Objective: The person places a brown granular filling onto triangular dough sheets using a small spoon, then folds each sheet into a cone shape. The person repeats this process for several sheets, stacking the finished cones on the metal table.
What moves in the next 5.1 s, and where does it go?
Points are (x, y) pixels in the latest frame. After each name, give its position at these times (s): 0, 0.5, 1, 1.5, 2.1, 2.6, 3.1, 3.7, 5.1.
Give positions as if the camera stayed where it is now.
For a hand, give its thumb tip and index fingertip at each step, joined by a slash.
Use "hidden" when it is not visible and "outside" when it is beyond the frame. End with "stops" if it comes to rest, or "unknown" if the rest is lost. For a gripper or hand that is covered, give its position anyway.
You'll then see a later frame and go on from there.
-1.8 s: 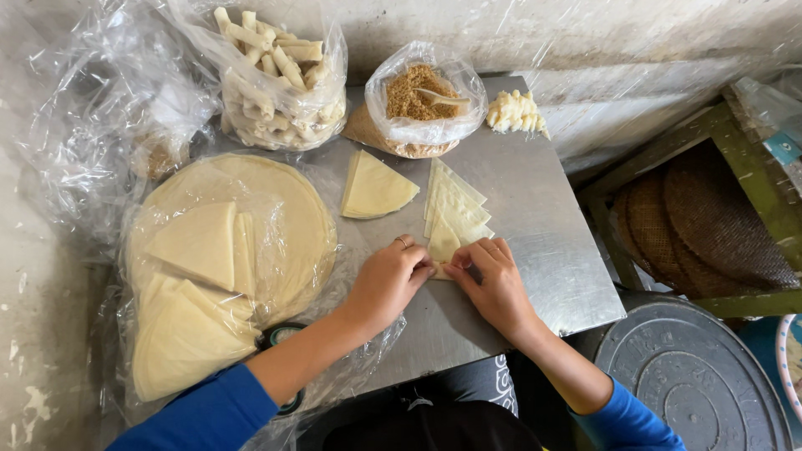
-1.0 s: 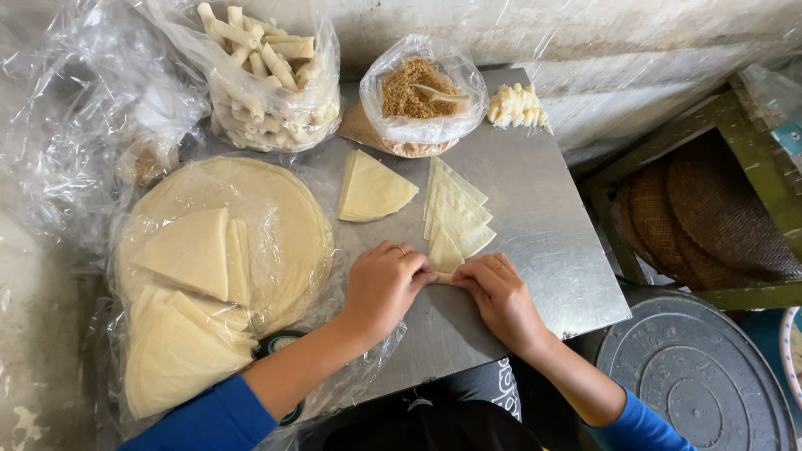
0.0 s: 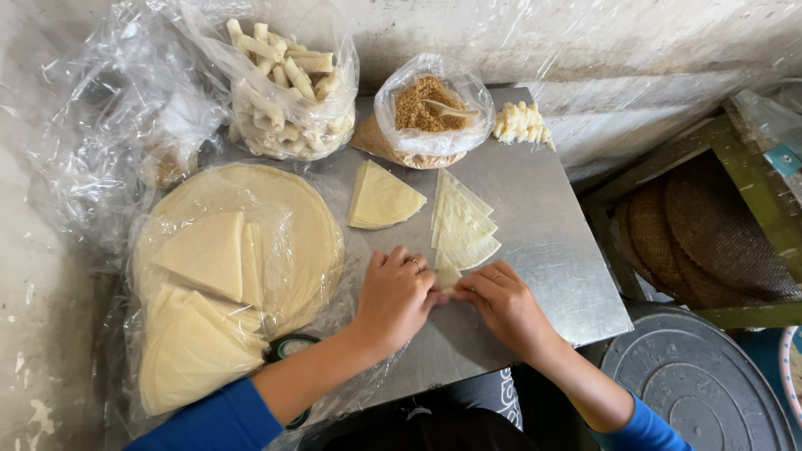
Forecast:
small plastic spoon: (451, 110) (451, 110) (451, 110) (451, 110) (451, 110) (456, 94) (469, 91) (488, 225) (479, 121)
triangular dough wrapper: (447, 282) (445, 273) (448, 256) (438, 95) (276, 63) stops
left hand: (445, 299)/(429, 291) (438, 267)/(424, 250) (432, 276)/(424, 243) (446, 293)/(443, 254) (443, 295)/(444, 264) (441, 294)/(443, 264) (441, 294)/(443, 264) (439, 290)/(438, 256) (442, 260)/(423, 250)
right hand: (460, 292)/(461, 283) (482, 309)/(459, 271) (466, 270)/(455, 236) (467, 97)/(476, 83) (466, 114)/(475, 89) (491, 81)/(485, 81) (511, 83)/(503, 82) (531, 221)/(521, 218) (530, 134)/(531, 131)

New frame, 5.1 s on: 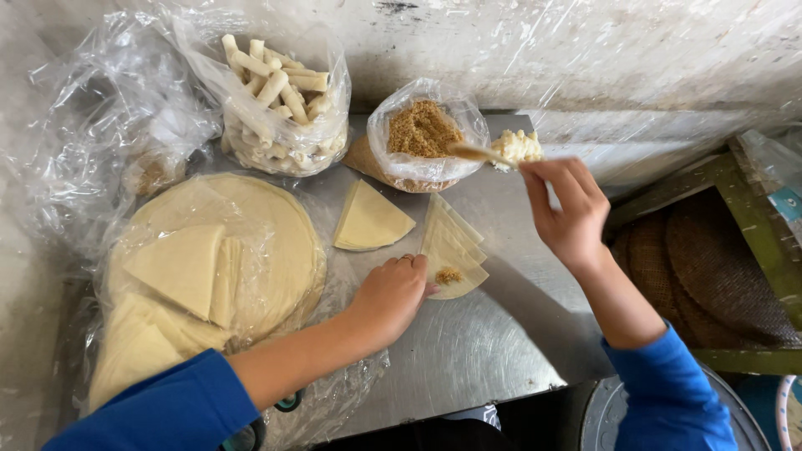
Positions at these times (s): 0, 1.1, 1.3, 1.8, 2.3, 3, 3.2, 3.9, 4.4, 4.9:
small plastic spoon: (480, 154) (495, 198) (487, 250) (483, 270) (483, 269) (484, 267) (498, 261) (484, 271) (488, 259) (487, 273)
left hand: (435, 290)/(416, 278) (427, 289)/(414, 279) (425, 289)/(416, 281) (427, 289)/(417, 283) (427, 290)/(417, 283) (423, 290)/(416, 278) (412, 296)/(418, 276) (437, 290)/(424, 271) stops
right hand: (531, 171)/(532, 168) (550, 199)/(539, 194) (532, 250)/(524, 244) (532, 274)/(525, 273) (532, 274)/(525, 276) (531, 283)/(519, 284) (538, 279)/(537, 280) (534, 266)/(525, 260) (530, 258)/(520, 254) (533, 265)/(522, 262)

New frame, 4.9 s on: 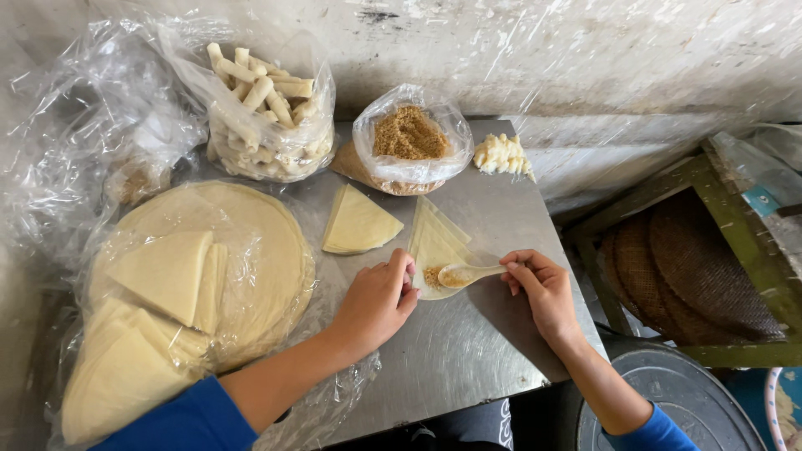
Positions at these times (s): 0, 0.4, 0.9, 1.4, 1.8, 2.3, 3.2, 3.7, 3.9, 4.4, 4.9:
small plastic spoon: (470, 273) (474, 152) (423, 153) stops
left hand: (417, 292)/(409, 275) (414, 292)/(410, 273) (407, 293)/(403, 274) (408, 289)/(401, 268) (411, 298)/(414, 270) (413, 302)/(415, 294) (416, 285)/(421, 281) (420, 278)/(412, 272) (417, 276)/(405, 262) (417, 283)/(408, 279) (414, 271)/(408, 270)
right hand: (515, 264)/(504, 262) (527, 159)/(518, 155) (470, 252)/(471, 247) (454, 290)/(465, 279) (453, 282)/(464, 275) (451, 287)/(458, 265) (439, 300)/(442, 266) (427, 276)/(442, 249) (432, 274)/(443, 253) (439, 277)/(440, 268) (442, 271)/(438, 264)

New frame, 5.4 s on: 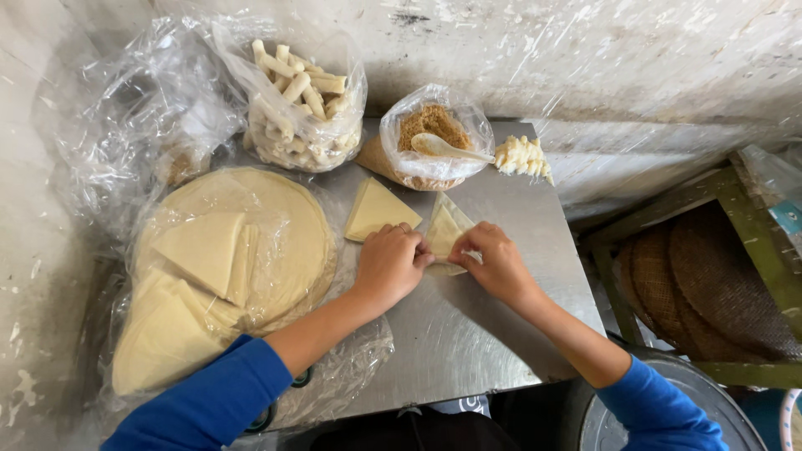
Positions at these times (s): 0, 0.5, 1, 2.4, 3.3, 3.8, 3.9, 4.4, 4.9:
small plastic spoon: (447, 149) (447, 149) (447, 149) (450, 142) (462, 133) (466, 134) (466, 135) (480, 200) (466, 257)
triangular dough wrapper: (441, 248) (441, 227) (445, 211) hidden hidden hidden hidden hidden hidden
right hand: (453, 256)/(460, 246) (473, 244)/(450, 202) (457, 219)/(448, 201) (470, 155)/(476, 139) (489, 135)/(488, 124) (496, 139)/(495, 128) (495, 141)/(495, 130) (524, 213)/(521, 202) (508, 271)/(505, 260)

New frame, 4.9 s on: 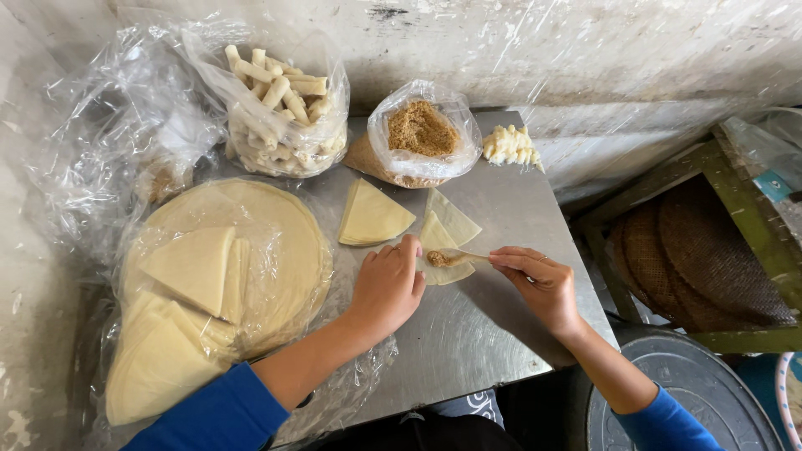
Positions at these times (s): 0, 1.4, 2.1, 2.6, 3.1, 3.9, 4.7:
small plastic spoon: (459, 257) (467, 256) (446, 147) stops
left hand: (418, 273)/(415, 254) (428, 278)/(417, 254) (415, 275)/(415, 242) (428, 288)/(423, 261) (421, 281)/(423, 280) (408, 269)/(423, 261) (418, 281)/(423, 266)
right hand: (502, 268)/(498, 257) (511, 270)/(506, 263) (478, 181)/(487, 163) (460, 264)/(471, 252) (461, 261)/(469, 256) (444, 271)/(444, 259) (445, 275)/(453, 264)

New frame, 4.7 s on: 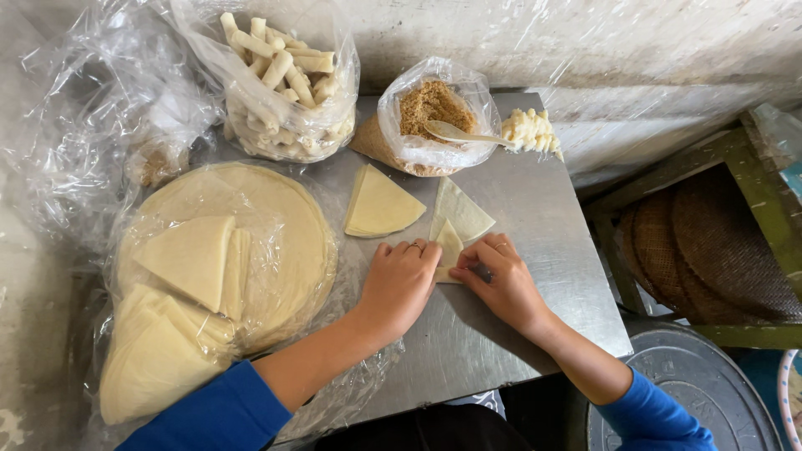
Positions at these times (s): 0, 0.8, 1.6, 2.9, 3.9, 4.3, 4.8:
small plastic spoon: (461, 134) (461, 134) (461, 134) (461, 134) (460, 132) (455, 126) (489, 146)
triangular dough wrapper: (447, 258) (446, 258) (446, 273) (473, 207) hidden hidden hidden
left hand: (426, 278)/(432, 262) (442, 280)/(421, 272) (431, 286)/(427, 281) (431, 253)/(425, 226) (452, 285)/(443, 231) (452, 286)/(455, 238) (448, 286)/(446, 237)
right hand: (455, 273)/(464, 262) (454, 274)/(469, 268) (460, 284)/(459, 276) (495, 230)/(501, 206) (490, 143)/(490, 127) (478, 134)/(473, 121) (524, 165)/(521, 152)

